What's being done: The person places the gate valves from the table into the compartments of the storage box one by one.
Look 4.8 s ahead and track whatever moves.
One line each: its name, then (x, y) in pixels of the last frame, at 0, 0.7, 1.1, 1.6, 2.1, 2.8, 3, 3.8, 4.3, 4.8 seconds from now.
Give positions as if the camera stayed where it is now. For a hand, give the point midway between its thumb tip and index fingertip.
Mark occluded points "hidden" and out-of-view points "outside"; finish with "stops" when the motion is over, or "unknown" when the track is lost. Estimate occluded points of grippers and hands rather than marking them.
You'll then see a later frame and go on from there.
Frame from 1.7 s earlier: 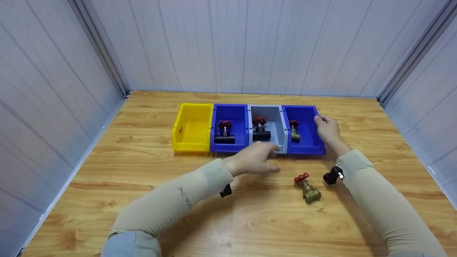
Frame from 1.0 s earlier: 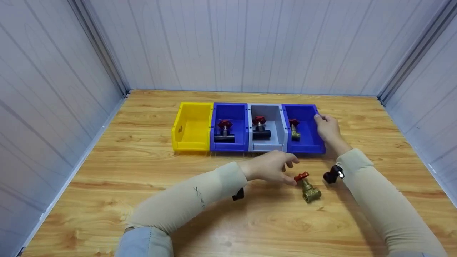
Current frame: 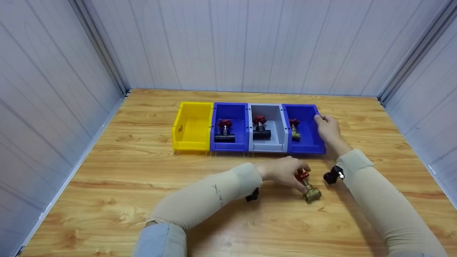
brass gate valve with red handwheel: (308, 187) (309, 187) (309, 184) (309, 184) (309, 183) (307, 175) (304, 173) (297, 163) (292, 157) (284, 154)
left hand: (306, 180) (307, 190) (310, 187) (309, 184) (314, 183) (312, 174) (310, 171) (303, 160) (297, 154) (290, 150)

